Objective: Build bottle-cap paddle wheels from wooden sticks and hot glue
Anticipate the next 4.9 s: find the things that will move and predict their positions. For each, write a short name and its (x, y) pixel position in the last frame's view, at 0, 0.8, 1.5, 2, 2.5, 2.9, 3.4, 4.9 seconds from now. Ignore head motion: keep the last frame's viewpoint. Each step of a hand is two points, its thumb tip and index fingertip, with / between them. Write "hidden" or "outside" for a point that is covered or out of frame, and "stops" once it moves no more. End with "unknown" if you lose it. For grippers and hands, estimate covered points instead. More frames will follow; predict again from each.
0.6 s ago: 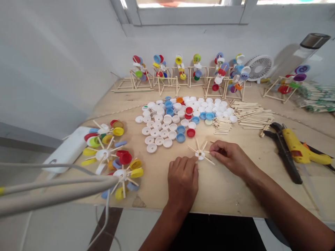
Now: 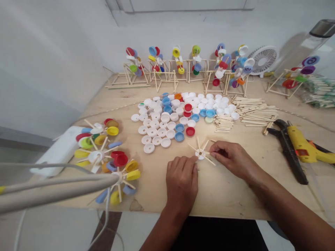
white bottle-cap hub with wooden spokes: (200, 153) (201, 154) (201, 155) (201, 154) (202, 155) (201, 155) (203, 158) (208, 155)
short wooden stick: (215, 142) (215, 142) (215, 142) (215, 142) (215, 142) (215, 142) (221, 136) (209, 176)
left hand: (193, 165)/(198, 160) (192, 165)/(199, 160) (192, 165)/(199, 160) (194, 167)/(198, 159) (207, 171)/(207, 154) (207, 170)/(207, 154) (191, 164)/(198, 152) (221, 196)/(219, 183)
right hand: (212, 154)/(210, 156) (212, 154)/(210, 157) (211, 155)/(209, 157) (216, 152)/(213, 153) (226, 143)/(223, 144) (224, 145)/(222, 147) (229, 141)/(227, 143) (326, 170)/(325, 156)

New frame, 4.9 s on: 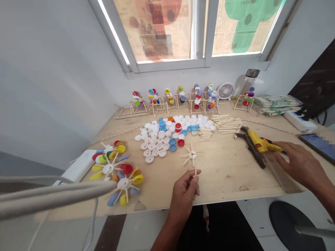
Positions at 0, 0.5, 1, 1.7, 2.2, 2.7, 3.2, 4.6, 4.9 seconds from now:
yellow hot glue gun: (261, 144) (259, 142) (247, 155) (221, 185) (220, 184) (220, 185) (221, 185) (288, 149) (270, 146)
left hand: (200, 176)/(201, 173) (194, 174)/(197, 170) (194, 173)/(194, 169) (193, 174)/(193, 171) stops
right hand: (274, 153)/(271, 144) (263, 149)/(260, 140) unknown

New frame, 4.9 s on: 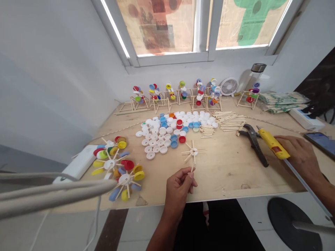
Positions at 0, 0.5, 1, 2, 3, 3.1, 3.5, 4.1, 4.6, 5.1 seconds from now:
yellow hot glue gun: (274, 145) (266, 141) stops
short wooden stick: (192, 170) (192, 170) (194, 171) (208, 142) (197, 152) (197, 152) (197, 152) (197, 153) (197, 152) hidden
left hand: (195, 173)/(196, 170) (195, 173)/(196, 170) (197, 172)/(198, 170) (196, 166)/(196, 158) (184, 163)/(188, 158) (184, 163)/(189, 157) (184, 162)/(188, 158) (184, 163)/(188, 158) (186, 163)/(189, 155) (195, 165)/(194, 152)
right hand: (275, 149)/(272, 142) (270, 146)/(266, 138) (251, 161)/(246, 153) (208, 145)/(209, 146) (200, 152)/(199, 154) (200, 152)/(199, 154) (199, 152)/(198, 154) (200, 152)/(198, 154) (200, 152)/(198, 154) (206, 143)/(204, 143)

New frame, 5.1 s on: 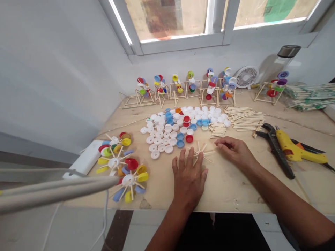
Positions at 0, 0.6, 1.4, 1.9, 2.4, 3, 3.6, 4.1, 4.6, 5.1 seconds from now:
white bottle-cap hub with wooden spokes: (199, 156) (201, 157) (204, 162) stops
yellow hot glue gun: (291, 149) (291, 149) (291, 149) (291, 149) (291, 149) (291, 149) (290, 149) (285, 144) (268, 165) (238, 201)
short wooden stick: hidden hidden hidden (216, 137) (218, 167) (212, 198) (197, 197) (196, 185) (197, 183) (194, 185)
left hand: (203, 170)/(202, 155) (196, 167)/(196, 155) (191, 162)/(197, 159) (189, 164)/(195, 160) (195, 185)/(199, 175) (213, 203)/(214, 199) (198, 194)/(198, 194) (199, 189)/(199, 183) (201, 185)/(199, 181) (197, 186)/(195, 182)
right hand: (217, 146)/(214, 145) (228, 136)/(225, 135) (233, 146)/(228, 145) (221, 139)/(218, 141) (222, 168)/(222, 171) (221, 202)/(220, 207) (302, 162)/(298, 155) (293, 154)/(290, 143) unknown

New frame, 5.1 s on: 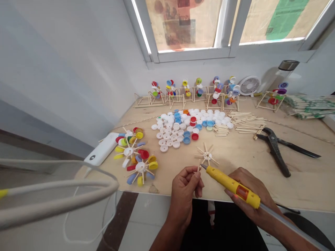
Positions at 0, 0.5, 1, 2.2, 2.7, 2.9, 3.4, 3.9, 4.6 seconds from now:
yellow hot glue gun: (237, 189) (235, 186) (235, 186) (240, 178) (239, 181) (264, 178) (304, 157) (291, 151) (289, 153)
short wooden stick: (198, 172) (199, 171) (199, 171) (200, 170) (201, 169) (201, 170) (202, 171) (207, 174) (218, 179)
left hand: (202, 171)/(200, 170) (203, 172)/(201, 171) (202, 172)/(200, 171) (202, 171)/(201, 171) (202, 171)/(203, 170) (203, 172)/(203, 171) (204, 173)/(203, 171) (211, 176)/(208, 173) (217, 176)/(215, 177)
right hand: (229, 191)/(230, 191) (228, 187)/(231, 189) (228, 187)/(231, 189) (231, 180)/(234, 182) (233, 184)/(231, 181) (248, 178)/(247, 171) (297, 161)/(300, 152) (295, 156)/(292, 150) (220, 176)/(216, 174)

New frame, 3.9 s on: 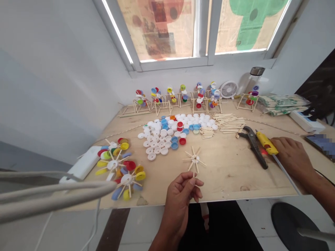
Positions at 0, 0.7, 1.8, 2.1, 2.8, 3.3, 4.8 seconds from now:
short wooden stick: (194, 176) (204, 179) (201, 156) (201, 157) (201, 157) (201, 158) hidden
left hand: (197, 177)/(195, 176) (203, 177)/(201, 178) (189, 167)/(193, 164) (189, 166)/(192, 164) (188, 166)/(192, 163) (188, 167)/(192, 164) (198, 170)/(198, 158)
right hand: (271, 149)/(269, 143) (206, 177)/(203, 175) (204, 156)/(203, 160) (205, 157)/(203, 159) (204, 157)/(202, 159) (205, 158)/(203, 160) (236, 187)/(235, 195)

